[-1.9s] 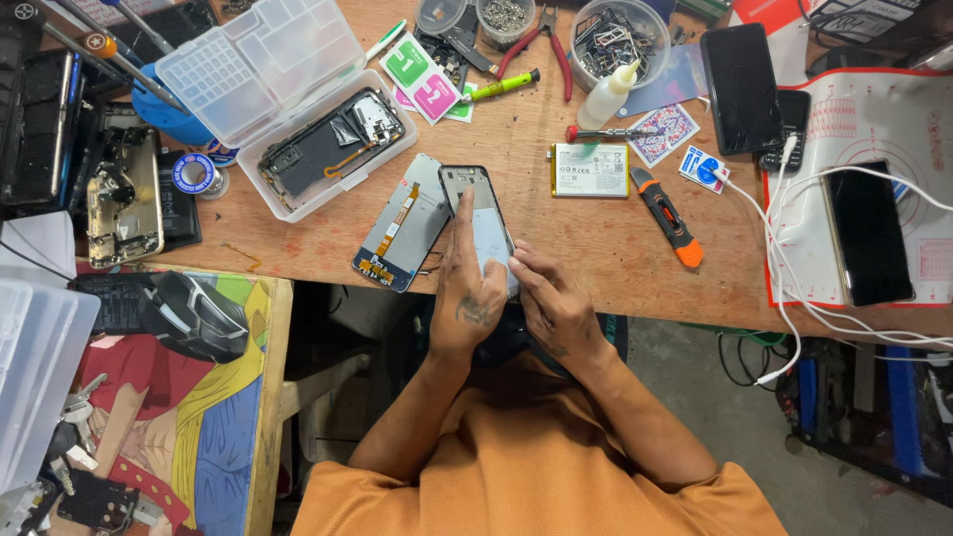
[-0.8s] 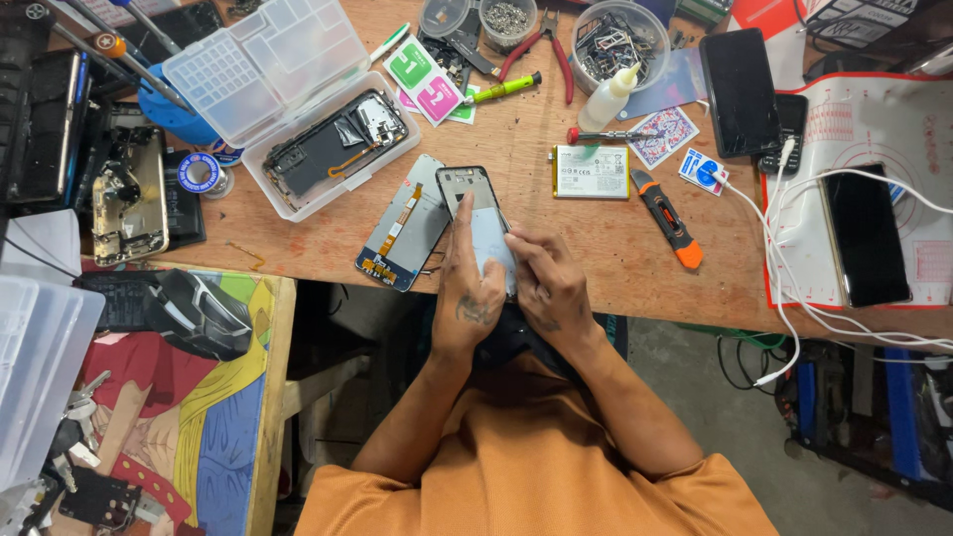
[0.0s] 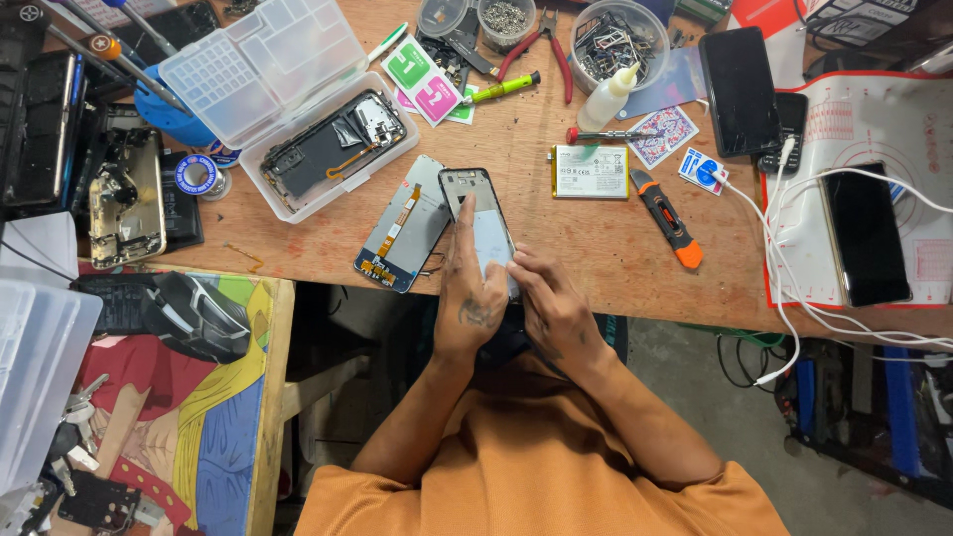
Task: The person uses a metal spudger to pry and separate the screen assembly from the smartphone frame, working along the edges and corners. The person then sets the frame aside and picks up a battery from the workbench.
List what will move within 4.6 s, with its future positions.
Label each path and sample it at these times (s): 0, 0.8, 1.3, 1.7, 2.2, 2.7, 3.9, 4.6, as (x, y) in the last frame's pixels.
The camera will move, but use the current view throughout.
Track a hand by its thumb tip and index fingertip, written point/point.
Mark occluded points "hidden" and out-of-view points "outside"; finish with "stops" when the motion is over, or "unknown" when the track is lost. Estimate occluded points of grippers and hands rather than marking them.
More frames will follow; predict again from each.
smartphone frame with silver backing: (482, 231) (481, 231) (481, 232) (480, 232) (480, 235) (480, 235) (499, 252) (506, 255)
thin metal prying tool: (526, 271) (539, 277) (540, 278) (536, 268) (539, 276) (548, 255) (569, 246) (544, 245)
left hand: (490, 262)/(465, 195) (490, 266)/(465, 196) (492, 266)/(465, 198) (490, 265)/(465, 198) (487, 267)/(461, 201) (486, 268)/(462, 200) (503, 295)/(476, 206) (510, 296)/(497, 214)
right hand: (527, 284)/(512, 265) (528, 266)/(526, 255) (529, 267)/(527, 256) (524, 259)/(521, 244) (527, 267)/(525, 256) (544, 254)/(538, 238) (541, 234)/(531, 235) (535, 250)/(542, 242)

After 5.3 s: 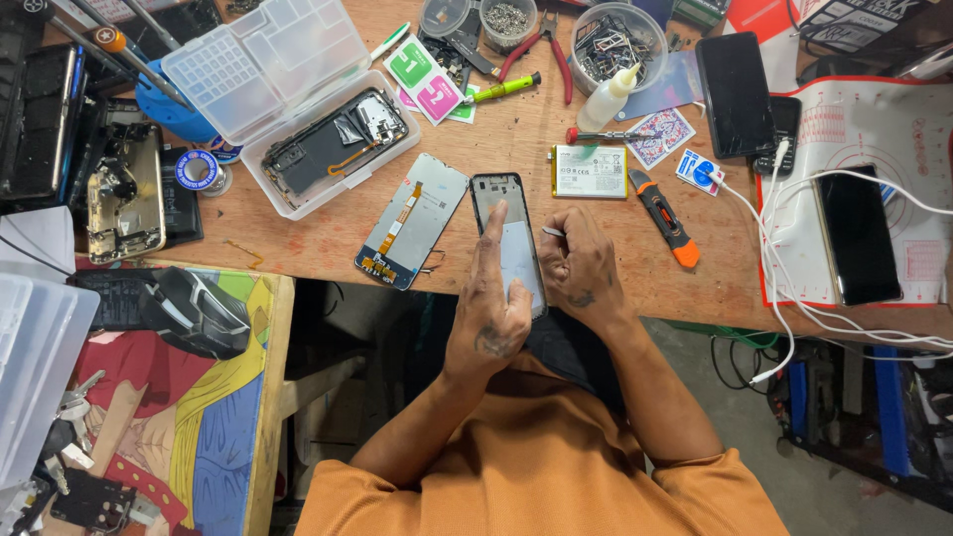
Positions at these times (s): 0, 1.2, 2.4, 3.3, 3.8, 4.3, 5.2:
thin metal prying tool: (560, 235) (572, 229) (556, 230) (568, 252) (535, 277) (538, 270) (548, 258)
left hand: (514, 286)/(498, 203) (512, 281)/(480, 194) (515, 286)/(485, 199) (499, 268)/(454, 188) (502, 265)/(476, 187) stops
right hand: (554, 242)/(554, 234) (548, 223)/(556, 224) (547, 231)/(552, 229) (555, 252)/(551, 234) (531, 272)/(522, 251) (535, 265)/(526, 243) (538, 250)/(538, 239)

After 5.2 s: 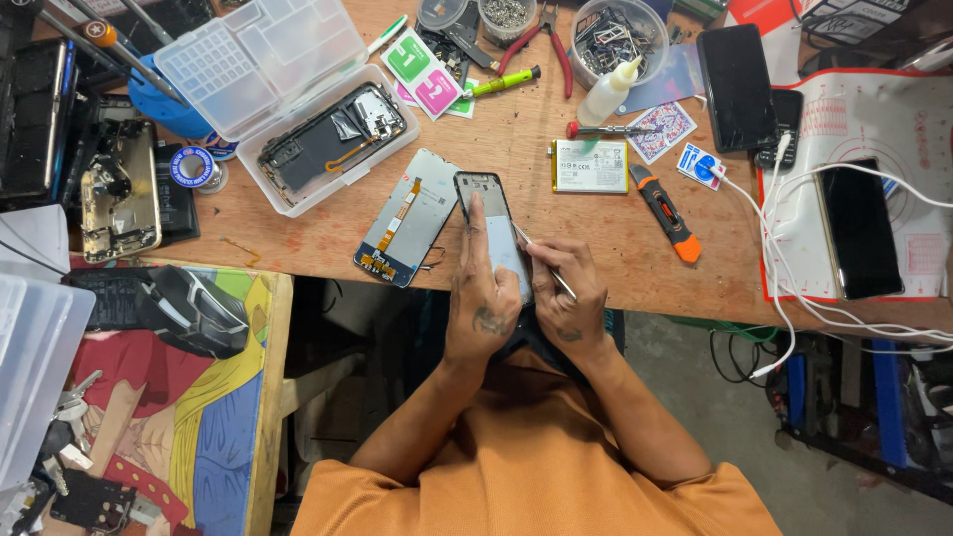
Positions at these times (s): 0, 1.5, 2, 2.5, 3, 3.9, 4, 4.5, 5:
thin metal prying tool: (545, 262) (535, 266) (533, 259) (533, 259) (543, 263) (539, 262) (535, 253) (533, 236) (536, 256)
right hand: (535, 254)/(535, 243) (521, 258)/(523, 249) (526, 256)/(529, 249) (523, 251)/(526, 245) (528, 254)/(533, 249) (528, 255)/(532, 251) (526, 249)/(530, 243) (519, 229)/(522, 221) (522, 247)/(525, 241)

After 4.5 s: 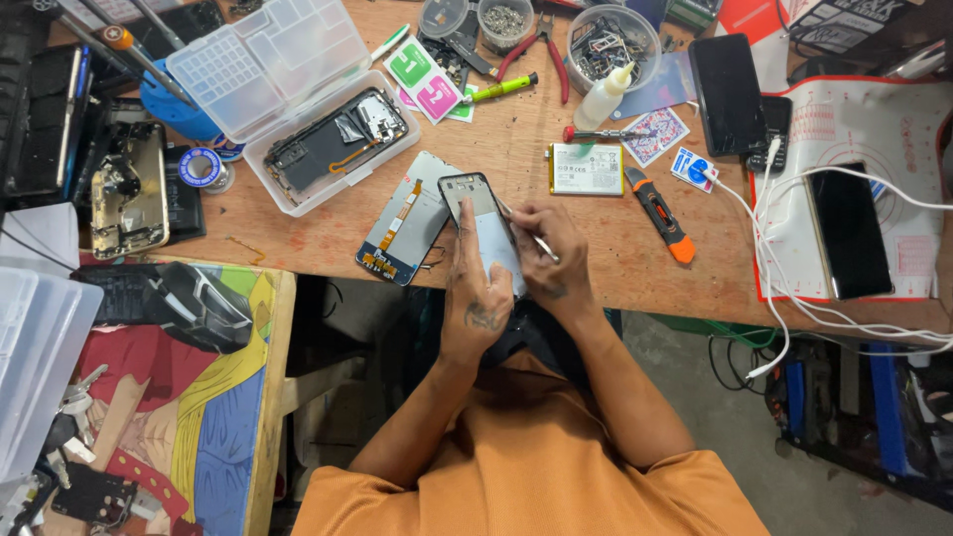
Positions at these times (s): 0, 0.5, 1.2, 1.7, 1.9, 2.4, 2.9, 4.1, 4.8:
smartphone frame with silver backing: (484, 238) (486, 237) (491, 238) (511, 251) (514, 258) (514, 263) (513, 263) (504, 262) (512, 259)
thin metal prying tool: (530, 234) (533, 253) (568, 213) (575, 204) (574, 204) (555, 222) (554, 224) (581, 234) (553, 217)
left hand: (495, 268)/(462, 200) (497, 270)/(463, 200) (495, 267)/(464, 192) (512, 293)/(458, 207) (515, 297)/(467, 210) (514, 300)/(471, 212) (515, 303)/(471, 214) (503, 292)/(456, 209) (511, 298)/(472, 216)
right hand: (517, 227)/(520, 219) (519, 244)/(523, 238) (556, 206)/(548, 199) (534, 216)/(540, 206) (535, 209)/(536, 208) (536, 215)/(548, 222) (541, 223)/(551, 223) (555, 221)/(564, 239) (533, 225)/(532, 225)

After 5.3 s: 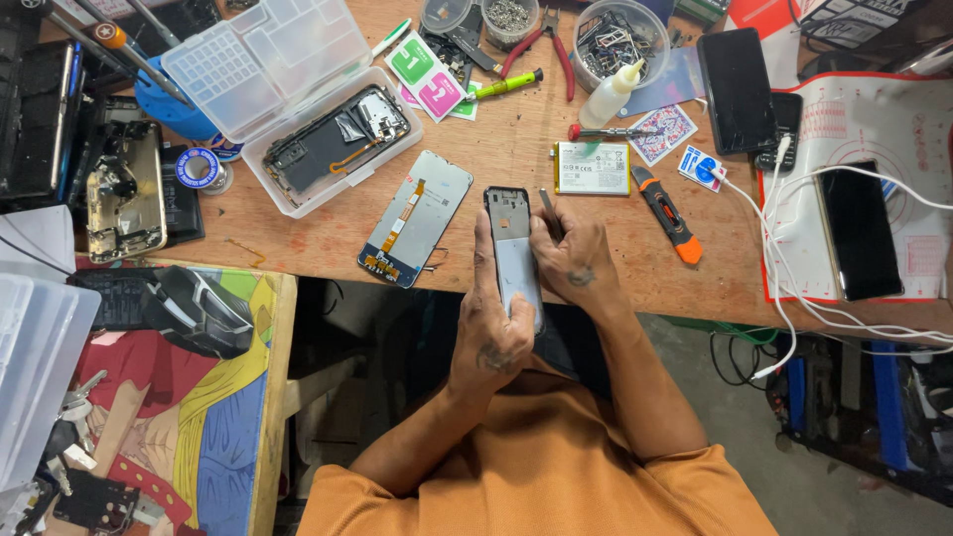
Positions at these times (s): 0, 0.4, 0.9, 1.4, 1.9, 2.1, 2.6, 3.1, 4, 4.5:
smartphone frame with silver backing: (514, 259) (510, 257) (510, 259) (520, 264) (521, 281) (512, 280) (509, 271) (517, 274) stops
thin metal prying tool: (554, 219) (567, 220) (585, 220) (590, 213) (570, 223) (563, 234) (586, 252) (566, 265) stops
left hand: (518, 299)/(473, 210) (510, 292)/(463, 205) (510, 290)/(461, 203) (515, 295)/(476, 210) (488, 243)/(498, 196) (473, 234)/(509, 194) (465, 222)/(503, 194) (479, 226)/(510, 196) stops
right hand: (536, 221)/(534, 225) (547, 231)/(535, 220) (558, 204)/(552, 235) (555, 211)/(544, 223) (532, 231)/(521, 234) (527, 235)/(517, 242) (563, 241)/(558, 226) (542, 250)/(540, 238) (546, 242)/(543, 233) (544, 244)/(542, 230)

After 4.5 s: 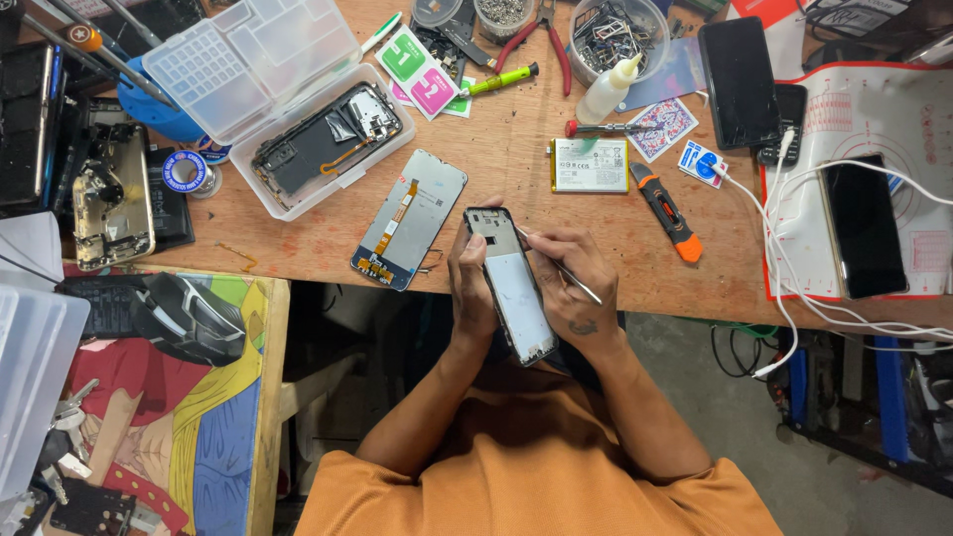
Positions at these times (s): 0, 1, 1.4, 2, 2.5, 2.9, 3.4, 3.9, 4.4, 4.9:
thin metal prying tool: (558, 266) (574, 227) (551, 225) (548, 231) (541, 225) (547, 225) (574, 222) (541, 218) (538, 214) (546, 218)
left hand: (473, 236)/(500, 203) (472, 243)/(503, 197) (477, 248)/(507, 201) (485, 247)/(504, 199) (496, 245)/(508, 197) (485, 242)/(506, 198) (482, 236)/(506, 194) (513, 243)/(515, 200) (503, 240)/(511, 199) (492, 237)/(510, 199)
right hand: (536, 250)/(533, 236) (548, 220)/(546, 216) (525, 217)/(534, 227) (525, 229)/(523, 220) (530, 228)/(535, 226) (531, 222)/(539, 224) (554, 214)/(562, 229) (526, 219)/(540, 222) stops

